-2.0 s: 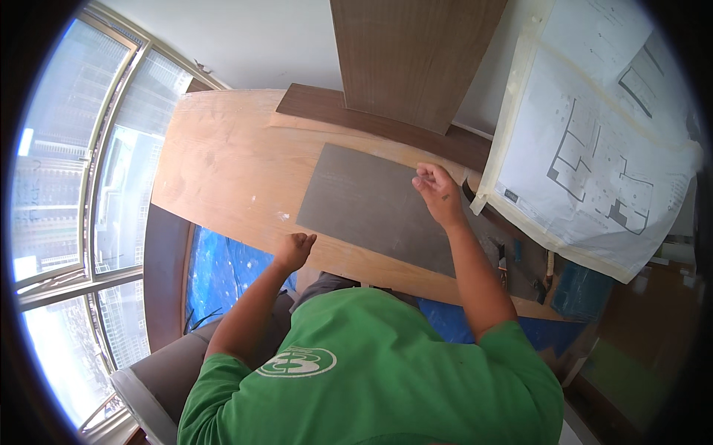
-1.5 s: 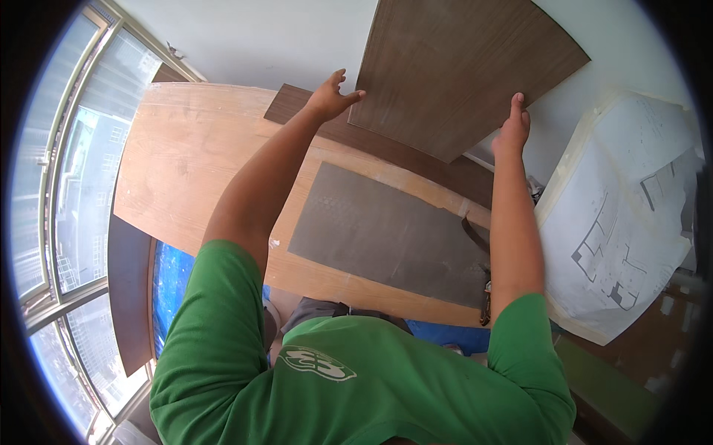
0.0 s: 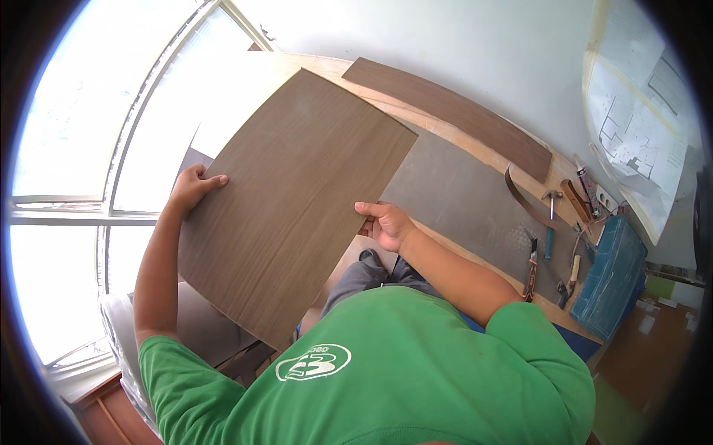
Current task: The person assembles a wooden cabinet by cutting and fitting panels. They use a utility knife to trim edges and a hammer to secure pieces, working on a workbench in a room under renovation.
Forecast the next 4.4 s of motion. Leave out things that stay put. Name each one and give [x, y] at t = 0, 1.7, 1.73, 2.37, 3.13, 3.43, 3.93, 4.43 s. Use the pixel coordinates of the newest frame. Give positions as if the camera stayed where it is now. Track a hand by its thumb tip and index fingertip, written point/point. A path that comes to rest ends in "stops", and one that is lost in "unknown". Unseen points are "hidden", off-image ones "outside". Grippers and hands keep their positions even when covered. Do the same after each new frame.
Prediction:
large brown wood-grain panel: [287, 200] [324, 261] [324, 261] [335, 246] [327, 236] [322, 233] [310, 226] [289, 214]
black and yellow utility knife: [531, 267] [531, 267] [531, 267] [531, 268] [505, 264] [449, 235] [408, 220] [341, 190]
left hand: [226, 180]/[210, 179] [230, 352]/[234, 273] [228, 355]/[232, 275] [271, 307]/[246, 231] [244, 317]/[255, 254] [252, 324]/[253, 258] [254, 328]/[253, 267] [273, 314]/[256, 262]
right hand: [358, 201]/[351, 202] [389, 237]/[378, 258] [390, 237]/[379, 260] [524, 269]/[540, 261] [499, 257]/[500, 249] [449, 241]/[450, 236] [411, 227]/[412, 224] [346, 192]/[351, 195]

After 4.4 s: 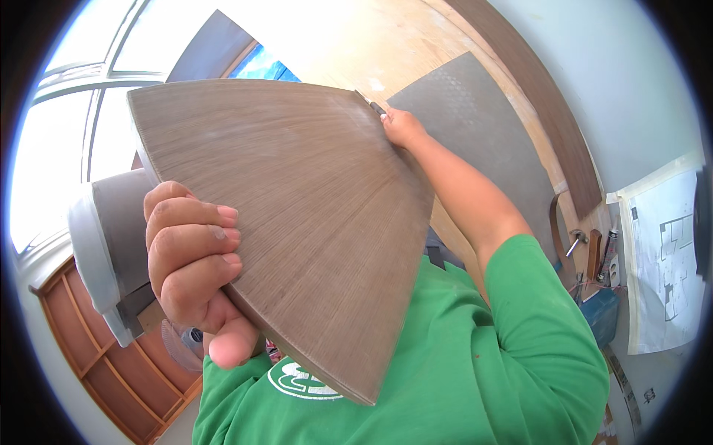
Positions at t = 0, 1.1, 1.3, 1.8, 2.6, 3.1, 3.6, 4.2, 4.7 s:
large brown wood-grain panel: [312, 200] [279, 195] [271, 194] [287, 211] [277, 149] [267, 155] [255, 190] [257, 199] [265, 191]
black and yellow utility knife: [380, 113] [371, 111] [381, 122] [411, 148] [368, 101] [364, 100] [366, 115] [376, 128] [382, 125]
left hand: [259, 396]/[233, 270] [240, 398]/[238, 281] [240, 393]/[239, 276] [240, 396]/[239, 280] [232, 375]/[233, 248] [190, 348]/[224, 255] [211, 368]/[234, 278] [221, 373]/[235, 284] [229, 377]/[238, 282]
right hand: [383, 115]/[387, 120] [380, 114]/[386, 115] [393, 125]/[397, 128] [422, 148]/[425, 148] [374, 102]/[380, 110] [369, 102]/[379, 111] [373, 108]/[386, 118] [385, 121]/[397, 130] [389, 117]/[397, 127]

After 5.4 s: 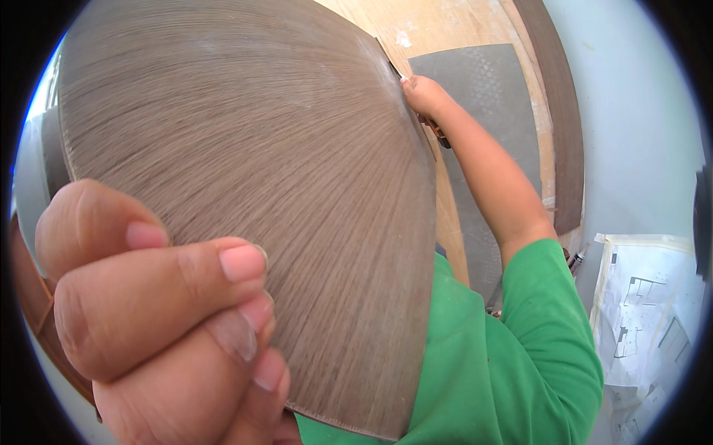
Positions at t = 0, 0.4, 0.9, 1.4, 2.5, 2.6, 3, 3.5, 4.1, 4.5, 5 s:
large brown wood-grain panel: [286, 161] [292, 158] [329, 171] [344, 202] [355, 209] [353, 217] [440, 278] [495, 305] [488, 288] [466, 298] [469, 301]
black and yellow utility knife: [411, 91] [419, 104] [433, 118] [422, 127] [433, 156] [436, 157] [471, 190] [536, 243] [507, 252] [498, 248] [476, 236]
left hand: outside/[248, 341] outside/[250, 341] outside/[270, 368] outside/[351, 432] outside/[267, 389] outside/[252, 390] outside/[292, 387] outside/[282, 293] outside/[323, 264] outside/[305, 284] outside/[309, 299]
right hand: [403, 79]/[409, 95] [412, 93]/[415, 107] [423, 104]/[425, 118] [421, 123]/[421, 120] [434, 156]/[432, 154] [436, 156]/[434, 152] [472, 177]/[469, 183] [561, 220]/[537, 227] [527, 240]/[508, 235] [507, 244]/[488, 243] [477, 237]/[470, 226]

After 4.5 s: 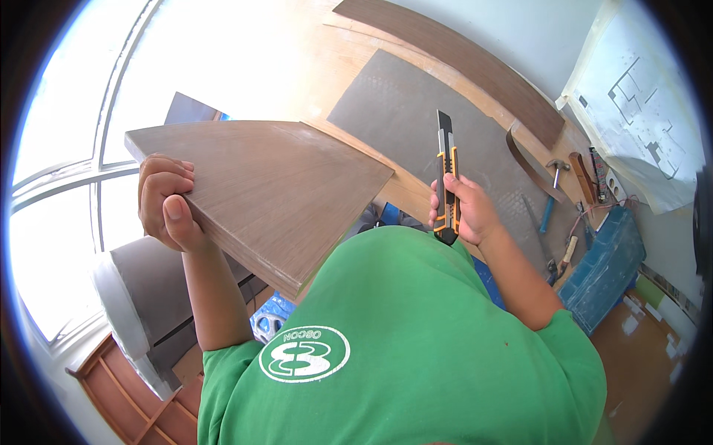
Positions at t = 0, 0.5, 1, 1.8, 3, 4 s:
large brown wood-grain panel: [278, 189] [274, 188] [270, 194] [236, 188] [229, 187] [236, 160]
black and yellow utility knife: [447, 184] [437, 191] [429, 187] [398, 166] [389, 163] [421, 156]
left hand: [171, 198]/[188, 188] [171, 204]/[188, 189] [179, 249]/[192, 215] [182, 282]/[195, 226] [172, 297]/[188, 221] [180, 253]/[193, 199]
right hand: [448, 174]/[437, 186] [435, 191]/[429, 188] [429, 191]/[429, 187] [403, 168]/[403, 167] [391, 165]/[394, 164] [419, 159]/[426, 165]

